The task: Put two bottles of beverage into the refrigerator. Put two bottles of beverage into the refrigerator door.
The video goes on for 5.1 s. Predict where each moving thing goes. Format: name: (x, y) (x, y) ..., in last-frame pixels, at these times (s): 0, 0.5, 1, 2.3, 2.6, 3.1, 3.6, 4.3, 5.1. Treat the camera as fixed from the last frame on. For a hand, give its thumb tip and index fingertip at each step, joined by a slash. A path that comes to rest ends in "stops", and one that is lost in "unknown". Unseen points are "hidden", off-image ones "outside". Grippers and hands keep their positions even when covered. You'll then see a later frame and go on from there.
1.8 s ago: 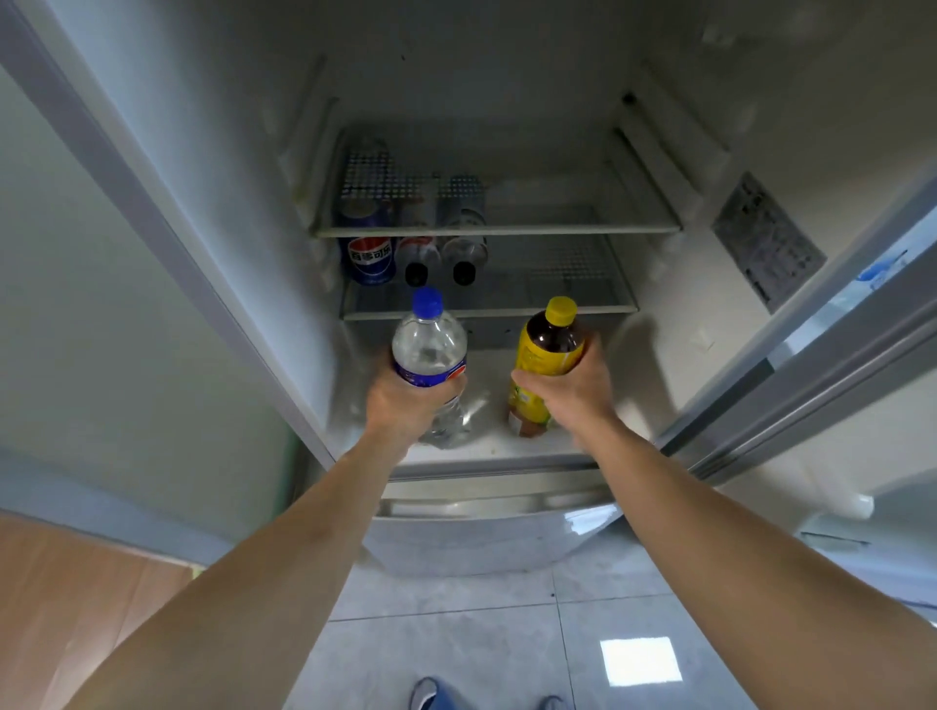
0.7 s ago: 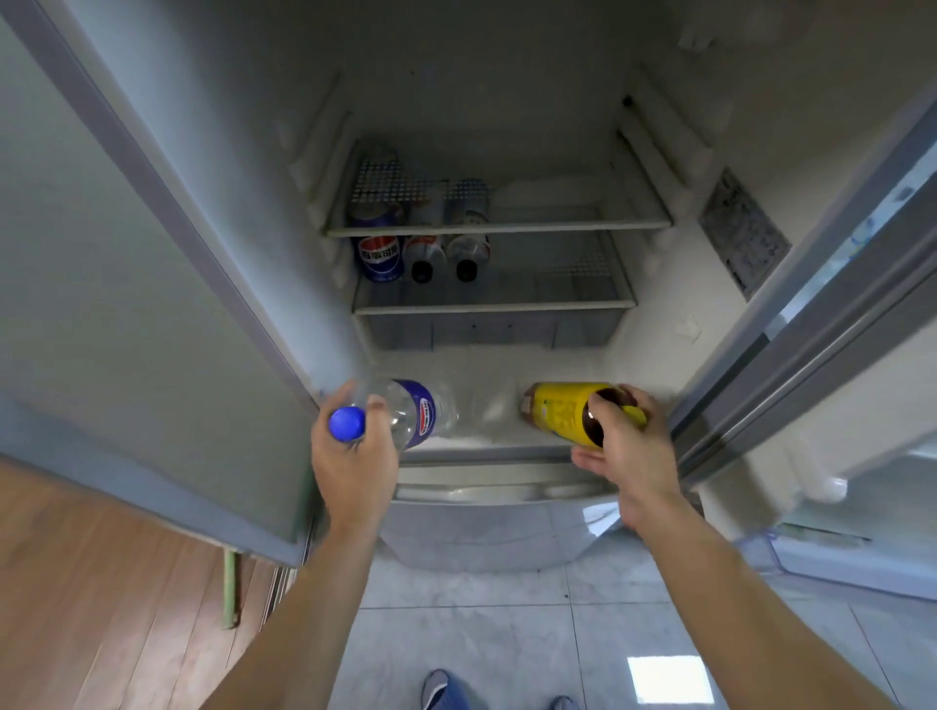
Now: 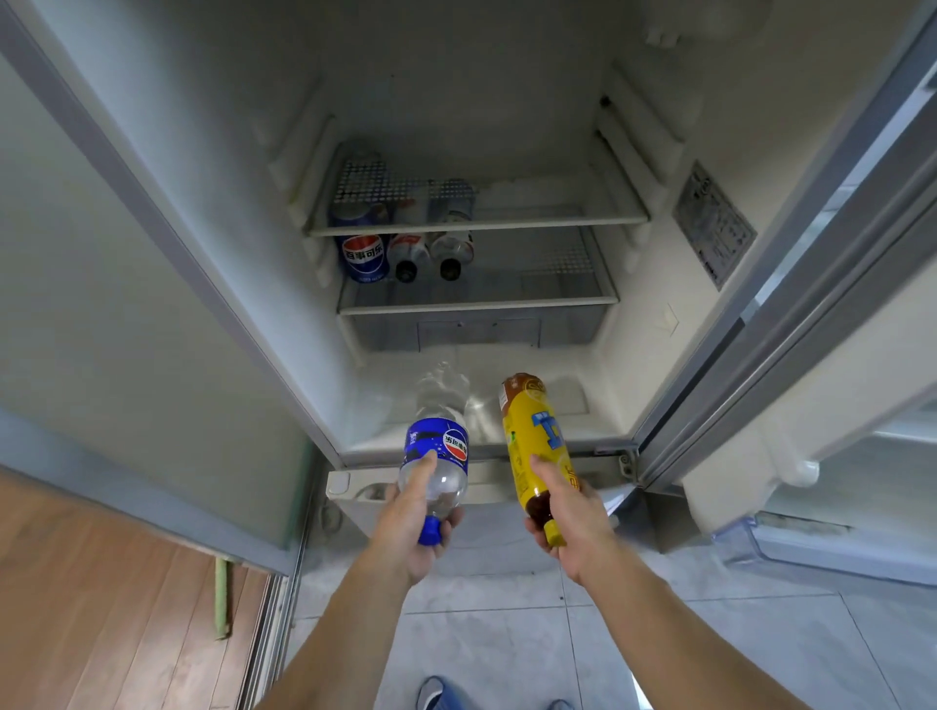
clear Pepsi bottle with blue cap and blue label: (436, 447) (469, 382) (480, 317) (485, 284) (485, 284) (485, 284) hidden hidden hidden
yellow-labelled iced tea bottle: (537, 451) (557, 381) (548, 304) (537, 276) (537, 276) (537, 276) hidden hidden hidden
left hand: (434, 456)/(435, 475) (460, 402)/(456, 417) (494, 352)/(453, 321) (487, 355)/(495, 322) (517, 403)/(519, 377) (543, 667)/(535, 627) outside outside outside
right hand: (528, 457)/(545, 480) (546, 401)/(553, 415) (532, 338)/(565, 330) (541, 327)/(547, 323) (580, 408)/(581, 408) outside outside outside outside

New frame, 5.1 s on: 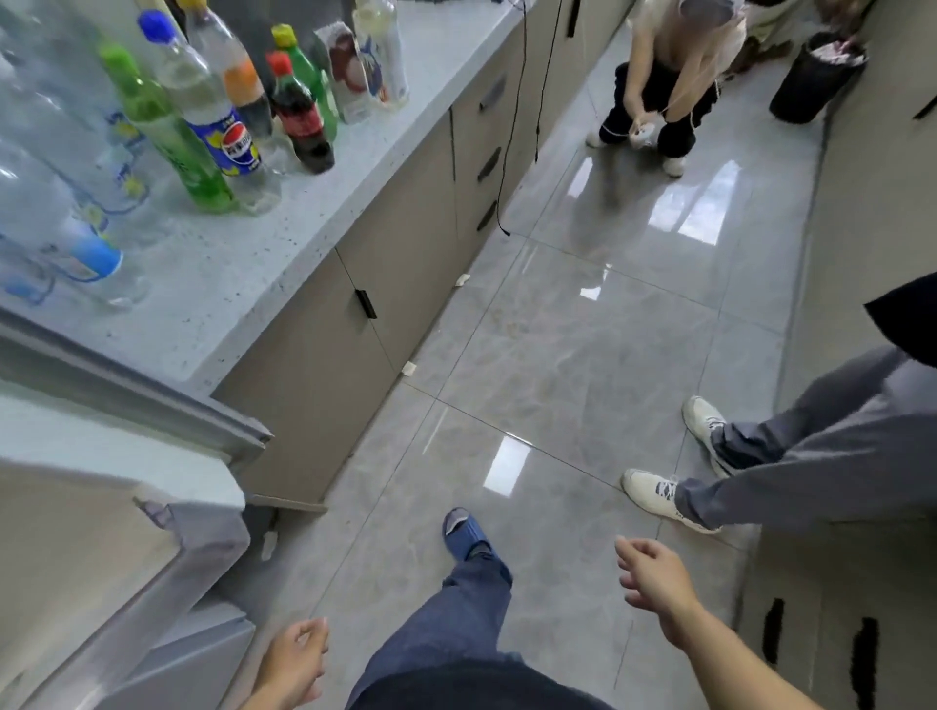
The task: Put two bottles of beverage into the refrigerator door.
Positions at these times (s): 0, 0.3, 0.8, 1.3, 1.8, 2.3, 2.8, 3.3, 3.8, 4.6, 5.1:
small cola bottle with red cap: (300, 117) (300, 117) (300, 117) (300, 117) (300, 117) (302, 122) (305, 152) (309, 174) (293, 249) (287, 591) outside
small green soda bottle with yellow cap: (307, 81) (307, 81) (307, 81) (307, 81) (307, 81) (307, 81) (307, 81) (303, 86) (308, 130) (292, 439) outside
left hand: (324, 619)/(326, 633) (346, 486)/(353, 493) (342, 434)/(349, 443) (285, 333)/(281, 337) (190, 175)/(170, 174) (301, 110)/(270, 106) (336, 122)/(293, 116) (340, 144)/(296, 141) (314, 211)/(282, 221) (310, 549)/(261, 579) outside
right hand: (616, 542)/(618, 557) (593, 447)/(598, 459) (550, 344)/(560, 350) (380, 238)/(390, 247) (278, 128)/(278, 118) (278, 82)/(280, 74) (299, 66)/(297, 67) (292, 108)/(303, 82) (305, 157)/(305, 131) (317, 485)/(277, 437) outside

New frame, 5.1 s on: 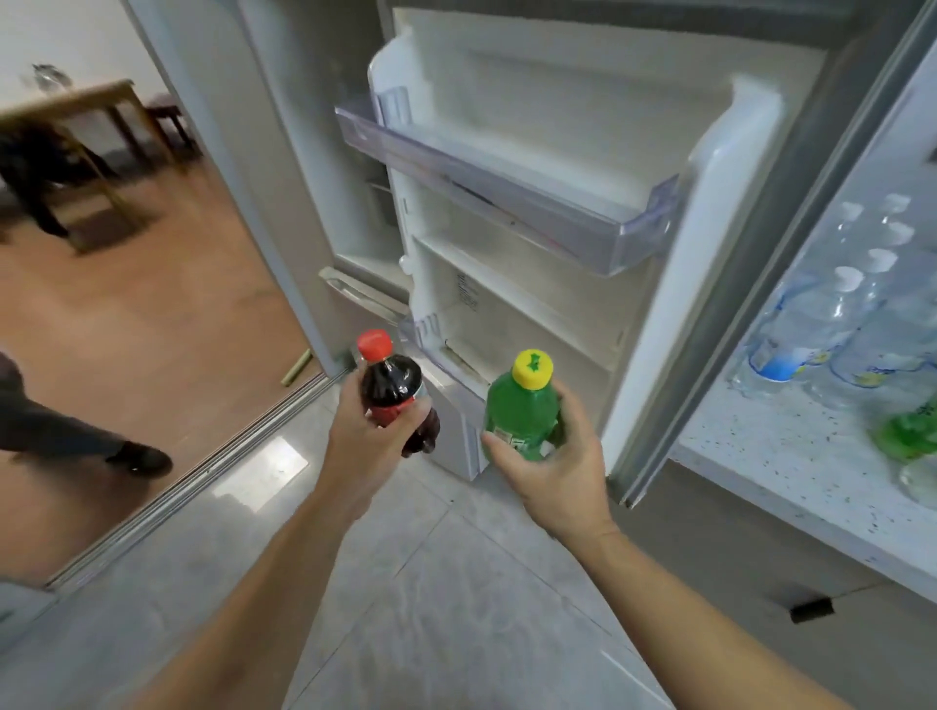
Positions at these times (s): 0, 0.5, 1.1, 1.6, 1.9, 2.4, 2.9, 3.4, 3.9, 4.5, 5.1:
small cola bottle with red cap: (397, 394) (396, 291) (432, 320) stops
small green soda bottle with yellow cap: (524, 410) (479, 333) (474, 348) (469, 348) (464, 344) (460, 333) stops
left hand: (427, 397)/(401, 372) (420, 307)/(398, 270) (439, 338)/(433, 307) (435, 330)/(434, 302) (416, 321)/(413, 294) (503, 372)/(496, 345) (713, 665)/(725, 633) (902, 676)/(911, 652) outside outside outside
right hand: (484, 438)/(523, 381) (443, 342)/(477, 309) (447, 356)/(475, 332) (439, 352)/(475, 326) (450, 338)/(480, 316) (599, 470)/(597, 458) outside outside outside outside outside

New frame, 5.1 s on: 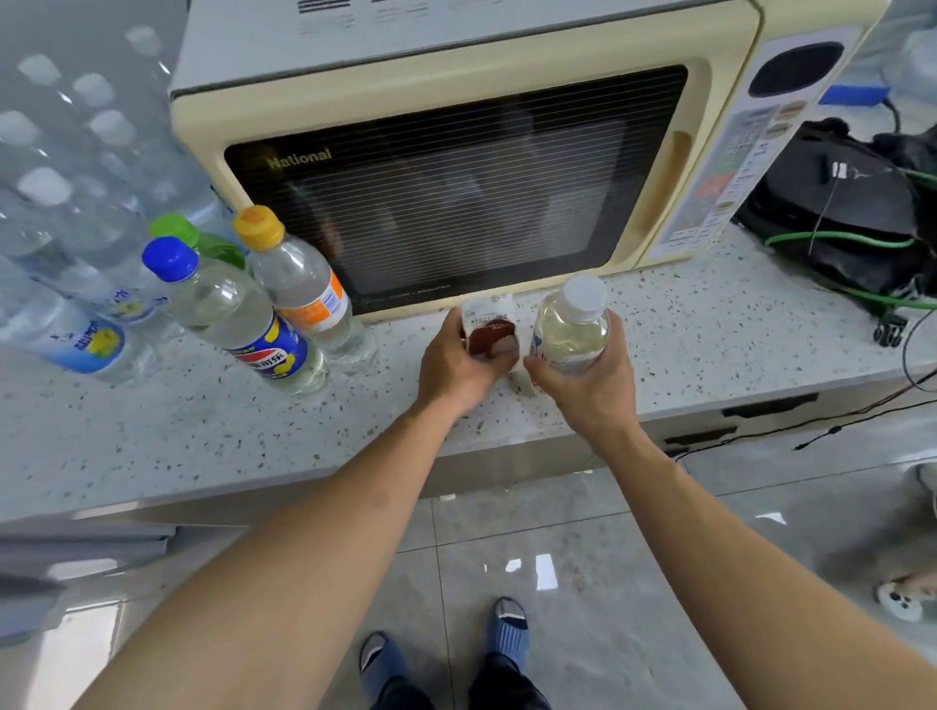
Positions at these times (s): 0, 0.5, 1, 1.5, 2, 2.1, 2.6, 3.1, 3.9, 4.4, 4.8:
small white and red drink carton: (489, 331) (330, 442) outside outside outside outside outside outside outside outside outside
pale yellow drink bottle with white cap: (570, 331) (453, 393) (87, 666) outside outside outside outside outside outside outside outside
left hand: (524, 344)/(483, 319) (358, 444)/(334, 427) outside outside outside outside outside outside outside outside outside
right hand: (526, 358)/(579, 310) (403, 429)/(449, 375) outside/(33, 672) outside outside outside outside outside outside outside outside

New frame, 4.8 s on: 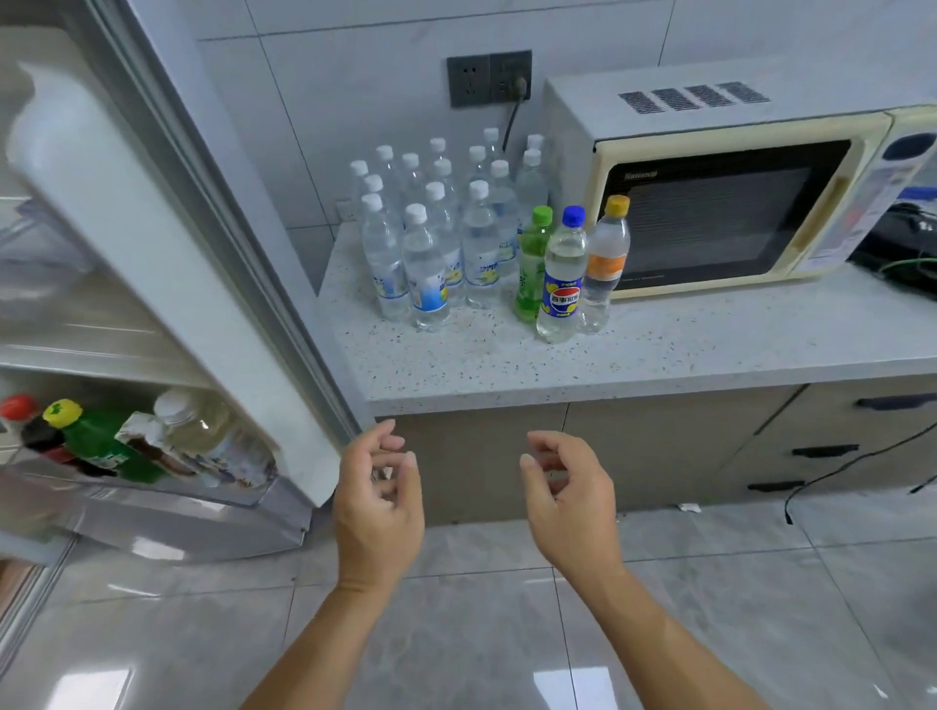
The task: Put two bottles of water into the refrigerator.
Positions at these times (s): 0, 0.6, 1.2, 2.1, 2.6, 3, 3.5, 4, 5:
clear water bottle with white cap: (425, 268) (425, 268) (424, 262) (421, 288) (424, 311) (428, 322) (433, 396) (412, 576) outside
clear water bottle with white cap: (480, 246) (480, 246) (481, 240) (473, 275) (483, 295) (503, 310) (526, 355) (499, 461) outside
left hand: (402, 457)/(390, 425) (432, 331)/(414, 308) (446, 255)/(401, 234) (452, 269)/(417, 254) (458, 306)/(418, 294) (459, 317)/(423, 297) (467, 390)/(433, 371) (450, 559)/(413, 545) outside
right hand: (529, 461)/(529, 440) (505, 342)/(509, 318) (471, 241)/(508, 207) (458, 268)/(479, 234) (466, 302)/(484, 267) (474, 316)/(506, 283) (504, 357)/(520, 333) (487, 472)/(491, 445) outside

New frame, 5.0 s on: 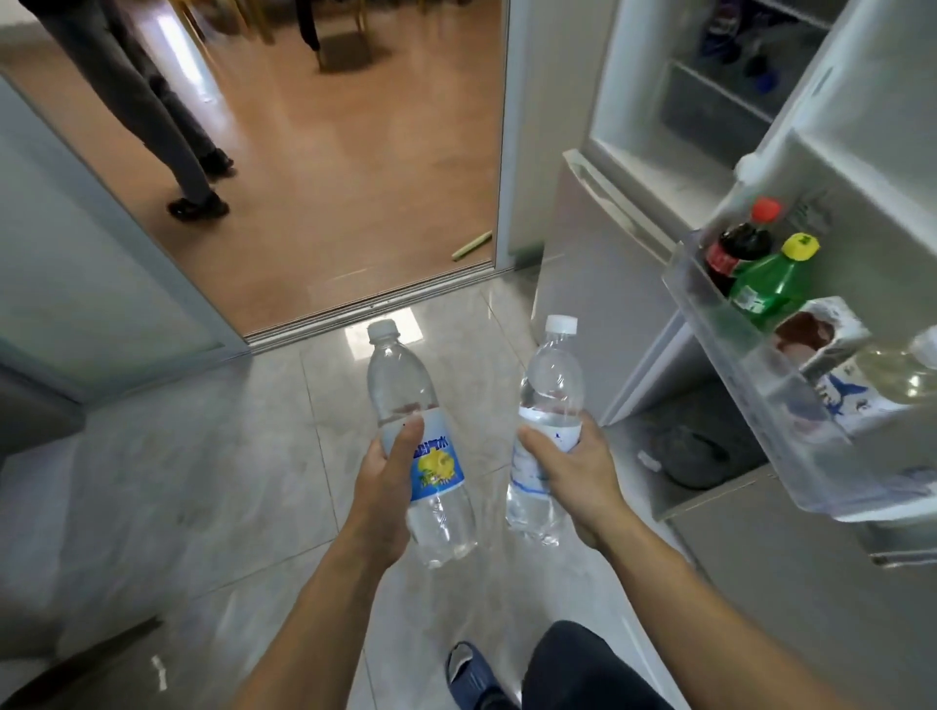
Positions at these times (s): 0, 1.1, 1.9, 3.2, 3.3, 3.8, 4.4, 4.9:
clear water bottle with white cap: (419, 447) (461, 187) outside outside outside outside outside outside
clear water bottle with white cap: (545, 432) (538, 179) outside outside outside outside outside outside
left hand: (423, 422)/(431, 426) (468, 170)/(469, 177) outside outside outside outside outside outside
right hand: (523, 432)/(538, 409) (523, 169)/(543, 175) outside outside outside outside outside outside

